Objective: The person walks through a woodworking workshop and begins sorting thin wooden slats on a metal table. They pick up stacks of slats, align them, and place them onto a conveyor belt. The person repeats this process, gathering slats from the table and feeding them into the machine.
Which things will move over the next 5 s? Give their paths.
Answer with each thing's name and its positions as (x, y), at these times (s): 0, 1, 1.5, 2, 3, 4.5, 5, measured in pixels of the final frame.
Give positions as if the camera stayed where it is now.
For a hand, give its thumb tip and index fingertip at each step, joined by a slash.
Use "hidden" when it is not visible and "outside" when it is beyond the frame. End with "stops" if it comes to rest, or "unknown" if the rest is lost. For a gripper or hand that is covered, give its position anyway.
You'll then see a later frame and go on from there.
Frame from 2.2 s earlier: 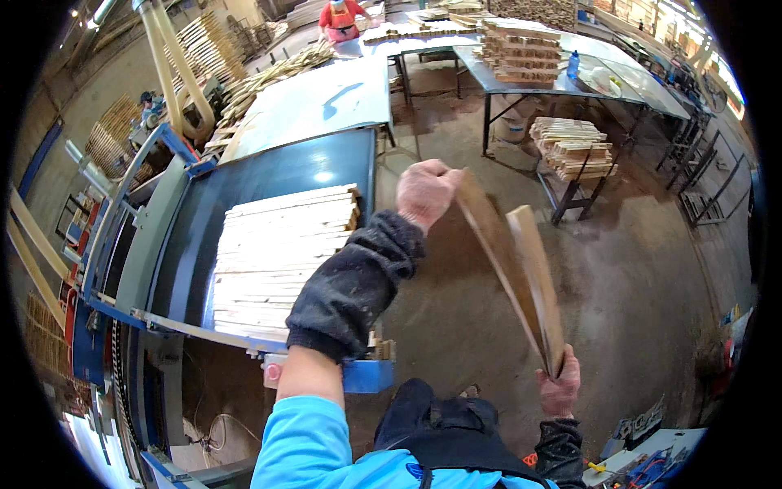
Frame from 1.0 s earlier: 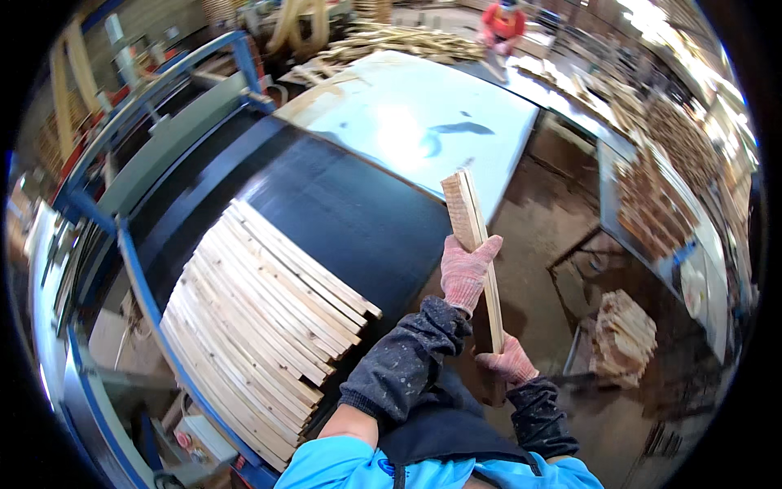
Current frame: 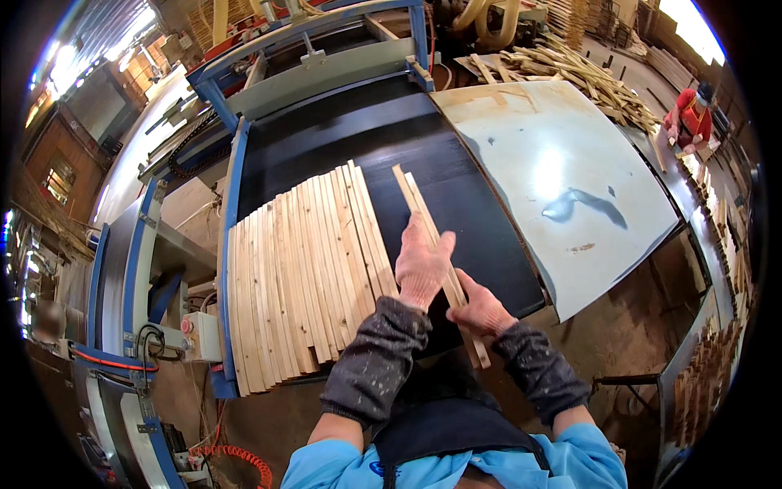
left hand: (445, 234)/(419, 216) (590, 302)/(593, 295) (665, 282)/(662, 284) (707, 257)/(705, 260) (699, 237)/(694, 239) (700, 268)/(696, 268) (704, 239)/(700, 238)
right hand: (448, 314)/(455, 269) (581, 345)/(568, 333) (665, 320)/(655, 318) (692, 289)/(685, 293) (715, 229)/(718, 234) unknown

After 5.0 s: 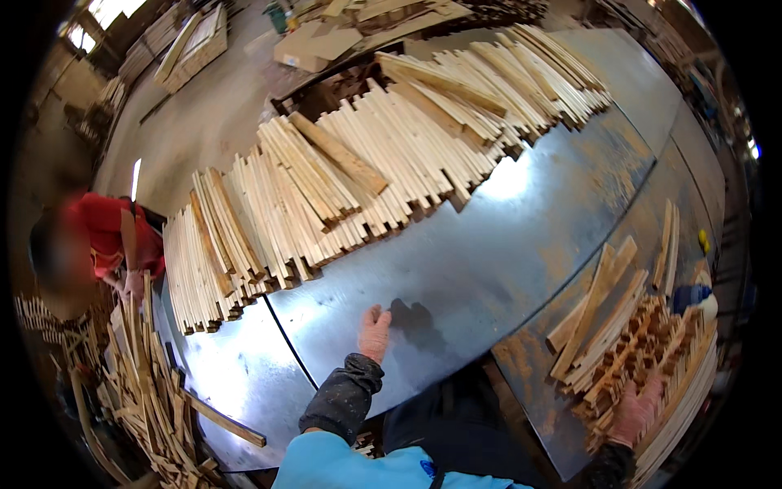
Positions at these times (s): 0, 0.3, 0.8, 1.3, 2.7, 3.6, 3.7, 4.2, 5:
bundle of pale wooden slats: (313, 166) (313, 166) (311, 162) (338, 217) outside (360, 461) stops
wide batch of pale wooden slats: (354, 208) (354, 208) (354, 208) (354, 208) (354, 208) (354, 208) (354, 208) (354, 208) (330, 183)
left hand: (387, 313)/(380, 306) (331, 258)/(309, 252) (338, 208)/(309, 207) (360, 277)/(340, 272) outside (363, 475)/(369, 472) (351, 484)/(354, 482) (329, 344)/(320, 337) (295, 275)/(280, 282)
right hand: (636, 386)/(655, 370) (422, 243)/(431, 221) (358, 184)/(365, 178) (386, 256)/(387, 244) (361, 488)/(348, 468) (403, 461)/(415, 452) (397, 456)/(408, 446) (403, 266)/(415, 229) (412, 221)/(408, 191)

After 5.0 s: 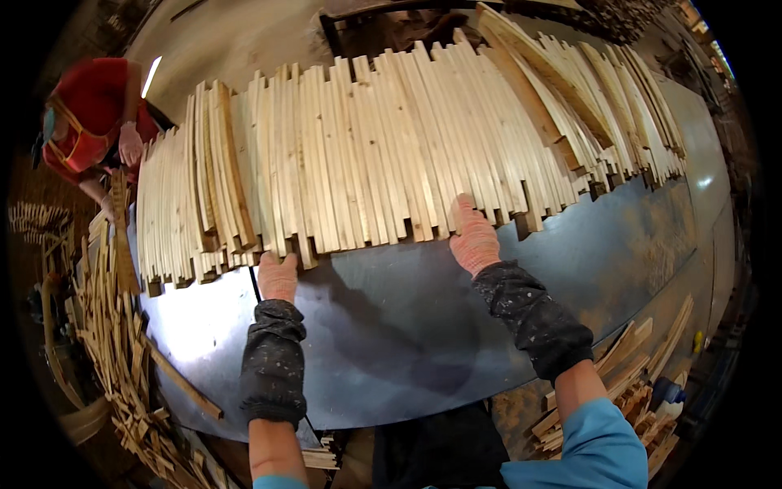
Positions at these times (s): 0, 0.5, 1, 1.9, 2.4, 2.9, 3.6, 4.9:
wide batch of pale wooden slats: (373, 153) (375, 187) (392, 315) (398, 353) (408, 393) (331, 465) outside outside
single wooden slat: (266, 165) (271, 200) (270, 305) (270, 315) stops
left hand: (295, 255)/(273, 254) (301, 285)/(288, 292) (289, 403)/(289, 408) (323, 388)/(318, 359) (343, 437)/(336, 407) outside/(302, 483) outside outside
right hand: (459, 234)/(467, 195) (465, 274)/(468, 239) (511, 373)/(519, 350) (483, 365)/(493, 334) (498, 395)/(497, 367) (426, 442)/(411, 408) outside outside

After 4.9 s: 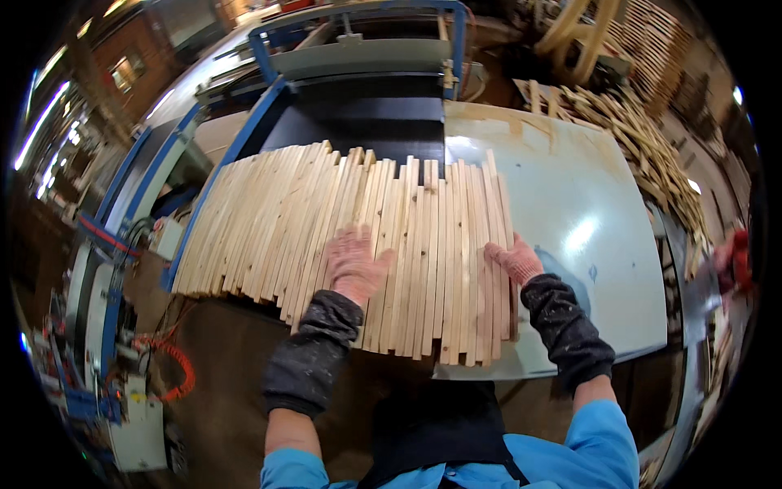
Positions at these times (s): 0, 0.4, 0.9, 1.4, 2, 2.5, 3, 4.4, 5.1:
wide batch of pale wooden slats: (413, 254) (405, 252) (372, 249) (373, 254) (360, 210) (360, 210) hidden hidden hidden
left hand: (387, 252)/(361, 225) (434, 286)/(425, 251) (422, 293)/(413, 253) (169, 241)/(146, 231) (170, 274)/(168, 260) (390, 438)/(404, 432) (520, 461)/(520, 456) (666, 378)/(658, 378) (688, 365)/(681, 362)
right hand: (488, 246)/(499, 242) (442, 255)/(467, 221) (458, 248)/(479, 219) (434, 261)/(457, 240) (387, 278)/(414, 261) (421, 439)/(434, 412) (525, 487)/(525, 474) (670, 401)/(662, 402) (678, 393)/(674, 395)

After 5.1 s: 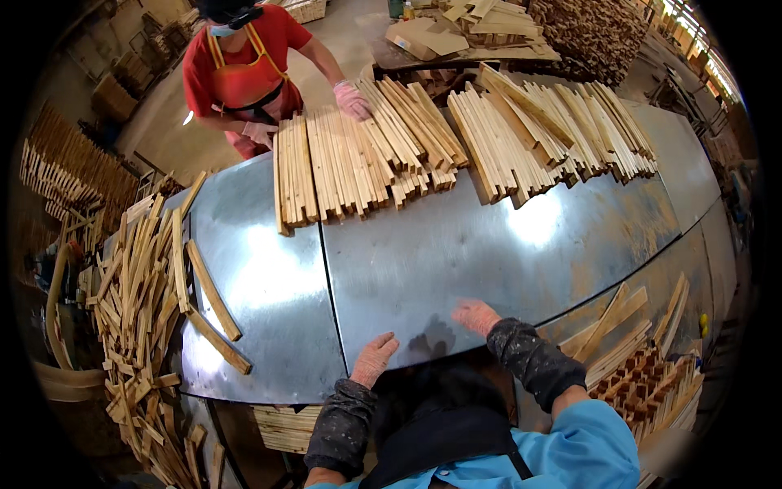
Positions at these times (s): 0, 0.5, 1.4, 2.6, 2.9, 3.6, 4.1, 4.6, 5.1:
bundle of pale and brown wooden slats: (409, 125) (409, 125) (393, 127) (450, 256) (490, 290) (689, 429) hidden (677, 432) (691, 422)
left hand: (396, 341)/(391, 335) (401, 242)/(380, 236) (391, 192)/(364, 173) (435, 278)/(430, 273) (453, 324)/(458, 306) (684, 430)/(689, 402) unknown
right hand: (455, 315)/(457, 306) (455, 166)/(467, 155) (422, 151)/(434, 149) (466, 285)/(478, 266) (495, 337)/(526, 311) unknown

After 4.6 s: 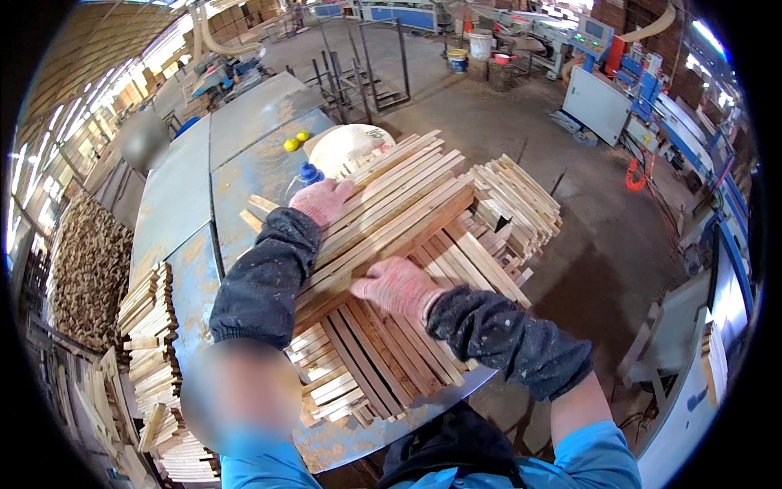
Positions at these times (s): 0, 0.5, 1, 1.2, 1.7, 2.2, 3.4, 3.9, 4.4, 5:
bundle of pale and brown wooden slats: (373, 218) (317, 274) (317, 293) (317, 293) hidden hidden hidden hidden hidden hidden
left hand: (355, 187)/(345, 188) (347, 221)/(327, 197) outside outside outside outside outside outside outside outside
right hand: (361, 295)/(374, 288) (374, 325)/(371, 318) outside/(309, 480) outside outside outside/(211, 478) outside/(215, 480) outside/(214, 478) outside/(203, 479) (293, 480)/(288, 467)

